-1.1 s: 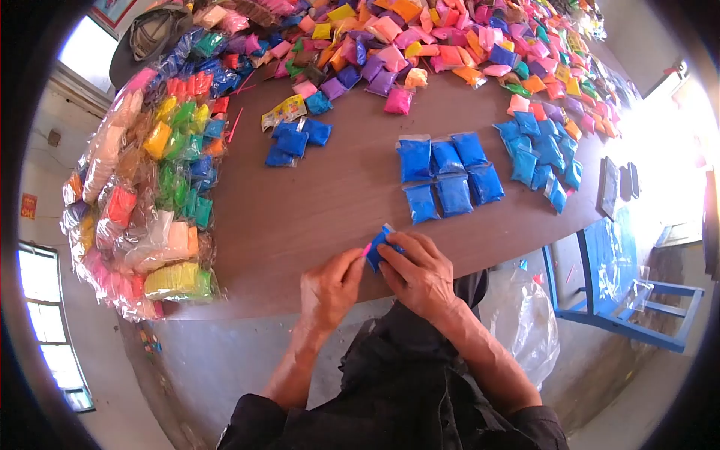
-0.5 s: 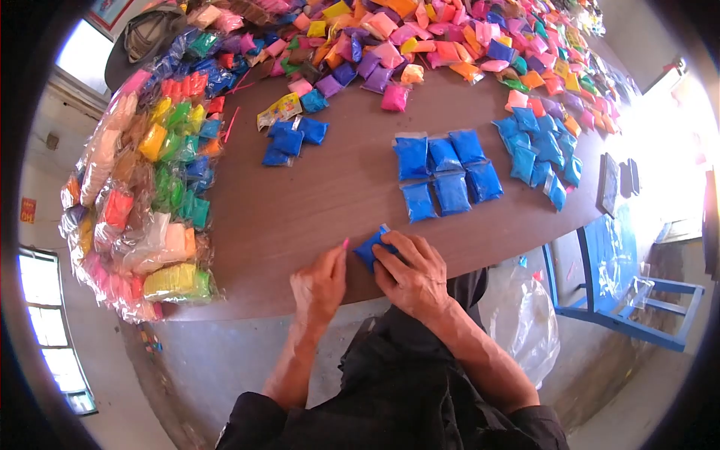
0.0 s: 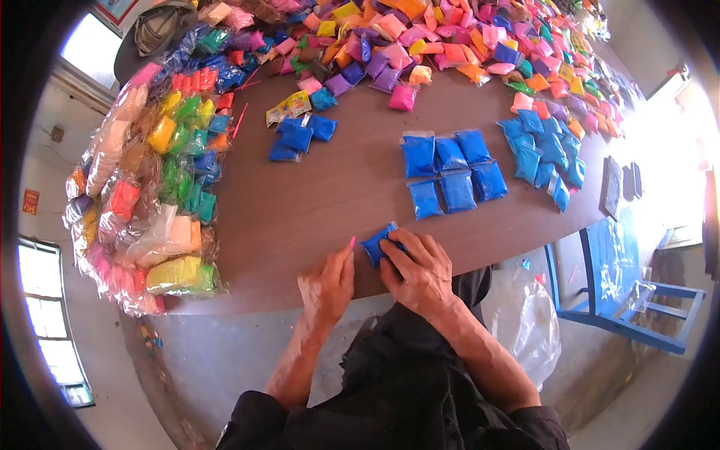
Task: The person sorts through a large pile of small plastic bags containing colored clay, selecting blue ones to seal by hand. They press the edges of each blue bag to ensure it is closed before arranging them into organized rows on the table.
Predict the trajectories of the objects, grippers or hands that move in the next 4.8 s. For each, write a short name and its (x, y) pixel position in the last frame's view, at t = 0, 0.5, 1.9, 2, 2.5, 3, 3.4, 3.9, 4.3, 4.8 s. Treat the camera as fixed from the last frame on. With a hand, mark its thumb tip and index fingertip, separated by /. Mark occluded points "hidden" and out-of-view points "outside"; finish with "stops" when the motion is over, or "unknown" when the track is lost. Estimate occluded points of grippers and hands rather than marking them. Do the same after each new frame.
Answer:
blue clay packet: (380, 244) (380, 244) (384, 246) (381, 245) (381, 246) (396, 242) (425, 197) stops
pink plastic sculpting tool: (351, 244) (373, 263) (372, 239) (358, 235) (307, 228) stops
left hand: (350, 254)/(352, 248) (366, 274)/(368, 267) (367, 247)/(368, 241) (355, 241)/(354, 236) (304, 233)/(302, 230) (303, 233)/(302, 229) (303, 232)/(301, 230) (303, 232)/(301, 229) (305, 232)/(302, 230) (307, 237)/(303, 237)
right hand: (390, 260)/(386, 243) (388, 260)/(387, 243) (392, 261)/(386, 248) (390, 262)/(386, 247) (376, 267)/(382, 245) (404, 262)/(400, 241) (440, 212)/(432, 192) (446, 221)/(428, 197) (446, 218)/(430, 196) (481, 246)/(482, 226)

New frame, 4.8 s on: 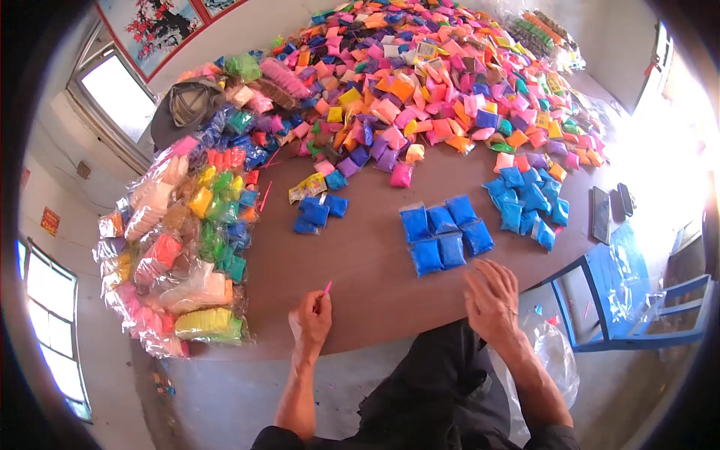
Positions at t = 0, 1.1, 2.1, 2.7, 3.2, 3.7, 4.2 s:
pink plastic sculpting tool: (326, 290) (309, 293) stops
blue clay packet: (315, 213) (309, 209) (345, 194) stops
left hand: (327, 295)/(323, 295) (321, 214)/(312, 204) (355, 194)/(335, 174) (428, 308)/(423, 293) (481, 365)/(482, 348) (493, 360)/(495, 345) (498, 351)/(500, 342)
right hand: (472, 292)/(469, 274) (511, 282)/(509, 274) (510, 282)/(509, 277) (512, 284)/(511, 277) (510, 303)/(512, 289) (520, 384)/(529, 377) (525, 394)/(531, 389)

